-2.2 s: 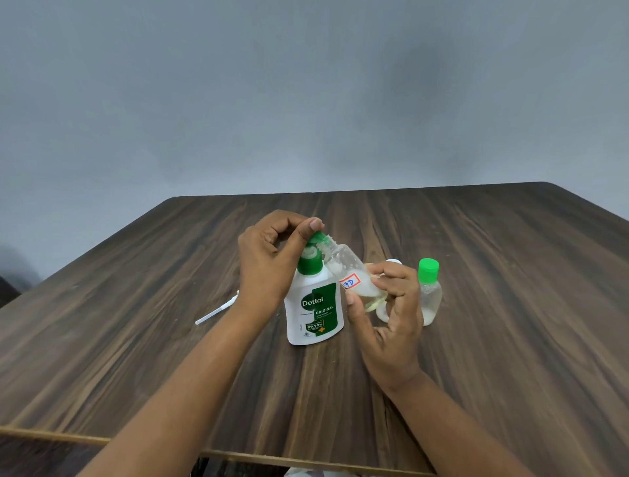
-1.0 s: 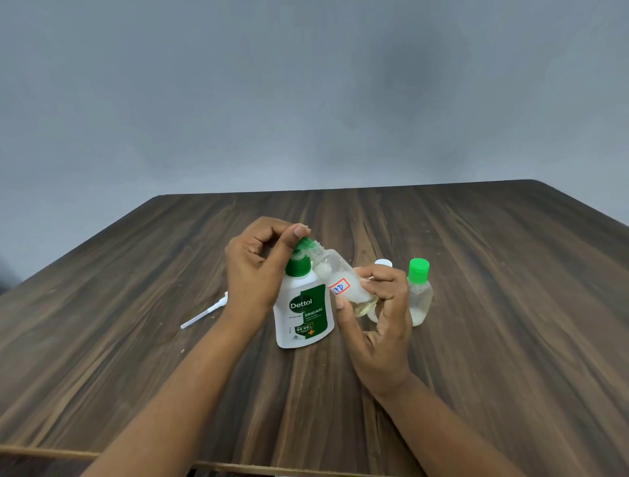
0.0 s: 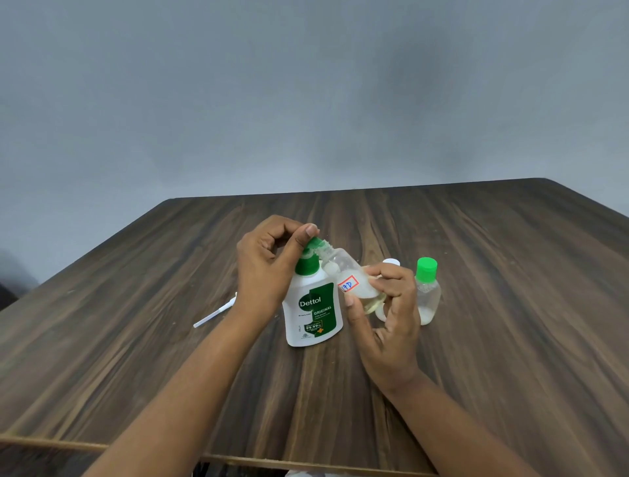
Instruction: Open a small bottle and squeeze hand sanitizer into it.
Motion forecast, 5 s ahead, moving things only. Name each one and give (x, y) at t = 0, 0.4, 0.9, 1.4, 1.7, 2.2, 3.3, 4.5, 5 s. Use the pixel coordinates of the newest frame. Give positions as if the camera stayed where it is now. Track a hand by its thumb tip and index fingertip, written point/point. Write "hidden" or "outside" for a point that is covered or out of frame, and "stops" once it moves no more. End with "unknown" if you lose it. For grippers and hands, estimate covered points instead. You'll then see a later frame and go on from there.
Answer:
left hand: (312, 227)/(312, 237) (311, 224)/(312, 234) (314, 226)/(316, 237) (306, 223)/(317, 222) (308, 224)/(310, 223) (309, 231)/(309, 232) (309, 233)/(304, 239) (309, 231)/(308, 237) (310, 229)/(306, 234)
right hand: (352, 289)/(368, 279) (349, 291)/(368, 280) (365, 283)/(376, 269) (350, 288)/(370, 265) (352, 291)/(373, 267) (357, 289)/(376, 268) (362, 290)/(374, 274) (356, 292)/(373, 278) (352, 291)/(370, 277)

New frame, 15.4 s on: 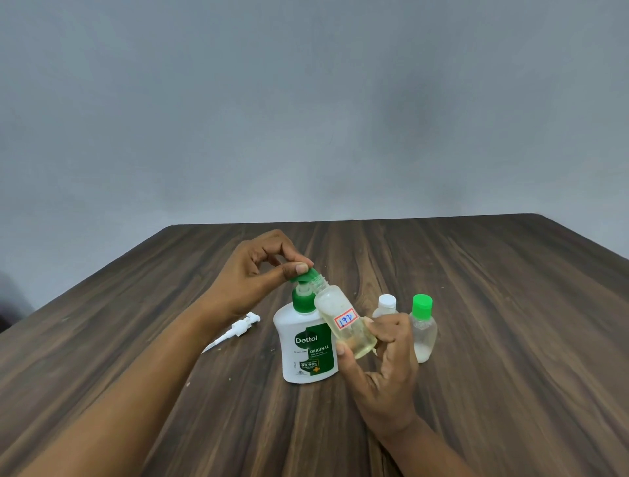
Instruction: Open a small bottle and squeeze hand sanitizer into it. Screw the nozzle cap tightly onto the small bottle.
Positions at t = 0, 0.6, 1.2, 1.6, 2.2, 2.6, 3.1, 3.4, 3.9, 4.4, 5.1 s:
small clear bottle with red-bordered sticker: (344, 319) (345, 321) (346, 323) (345, 322) (335, 323) (345, 337) (333, 366) (324, 393) (317, 398) (316, 396) (315, 401)
white pump nozzle cap with tube: (232, 331) (232, 331) (232, 331) (232, 331) (232, 331) (232, 331) (239, 327) (231, 318) (257, 331) (288, 334) (310, 369)
left hand: (309, 266)/(313, 267) (312, 272)/(312, 270) (308, 273)/(313, 273) (309, 275)/(310, 273) (305, 267)/(309, 267) (273, 254)/(275, 249) (260, 324)/(245, 315) (244, 313)/(235, 309) (265, 330)/(259, 296) (301, 334)/(291, 314) (319, 378)/(299, 330)
right hand: (346, 337)/(362, 323) (344, 336)/(363, 326) (348, 337)/(366, 325) (348, 337)/(366, 329) (326, 344)/(341, 299) (337, 358)/(346, 326) (316, 391)/(329, 363) (308, 416)/(332, 391) (304, 419)/(326, 393) stops

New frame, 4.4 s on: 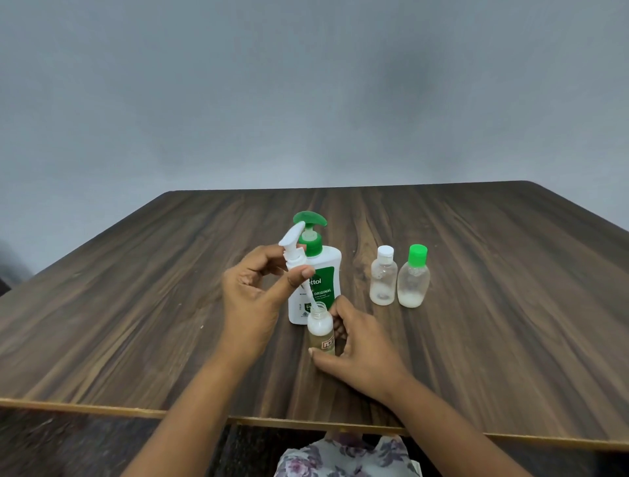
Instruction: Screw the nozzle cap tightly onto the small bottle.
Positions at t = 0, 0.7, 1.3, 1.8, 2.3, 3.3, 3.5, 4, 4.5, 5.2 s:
small clear bottle with red-bordered sticker: (321, 332) (321, 336) (320, 335) (317, 339) (319, 339) (309, 339) (307, 342) (310, 342) (305, 343) (219, 303)
white pump nozzle cap with tube: (300, 268) (318, 305) (318, 303) (313, 310) (313, 305) (304, 306) (301, 306) (307, 307) (301, 310) (210, 276)
left hand: (311, 269)/(301, 253) (327, 311)/(305, 274) (316, 308)/(289, 268) (321, 312)/(291, 269) (320, 308)/(324, 297) (316, 319)/(301, 282) (309, 313)/(308, 290) (315, 316)/(297, 287) (313, 329)/(299, 291) (225, 299)/(218, 276)
right hand: (309, 350)/(327, 328) (311, 351)/(329, 329) (307, 350)/(326, 327) (310, 354)/(322, 333) (307, 352)/(316, 326) (302, 353)/(297, 322) (299, 354)/(296, 322) (299, 353)/(298, 316) (295, 358)/(300, 326) (323, 357)/(317, 326)

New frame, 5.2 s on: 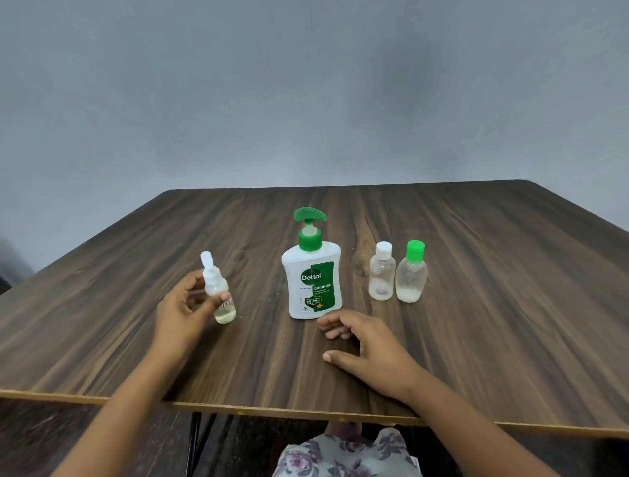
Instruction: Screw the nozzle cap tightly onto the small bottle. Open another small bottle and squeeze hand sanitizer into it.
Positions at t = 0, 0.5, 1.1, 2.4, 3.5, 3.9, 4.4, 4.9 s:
small clear bottle with red-bordered sticker: (220, 299) (234, 266) stops
white pump nozzle cap with tube: (211, 272) (228, 241) stops
small clear unlabeled bottle: (381, 276) (381, 276) (381, 276) (327, 319) (321, 315) (330, 310) (340, 300) (356, 288)
small white bottle cap: (383, 250) (383, 250) (383, 250) (292, 317) (287, 316) (293, 305) (226, 285) (216, 298)
left hand: (226, 295)/(219, 272) (240, 261)/(233, 243) (245, 269)/(217, 240) (288, 293)/(287, 313) (288, 290)/(276, 331) (300, 307)/(306, 295) (238, 285)/(229, 276) (233, 292)/(214, 282)
right hand: (323, 352)/(316, 321) (367, 297)/(379, 262) (367, 275)/(393, 235) (307, 333)/(322, 306) (310, 324)/(319, 298) (314, 318)/(330, 291) (323, 306)/(342, 281) (344, 292)/(360, 268)

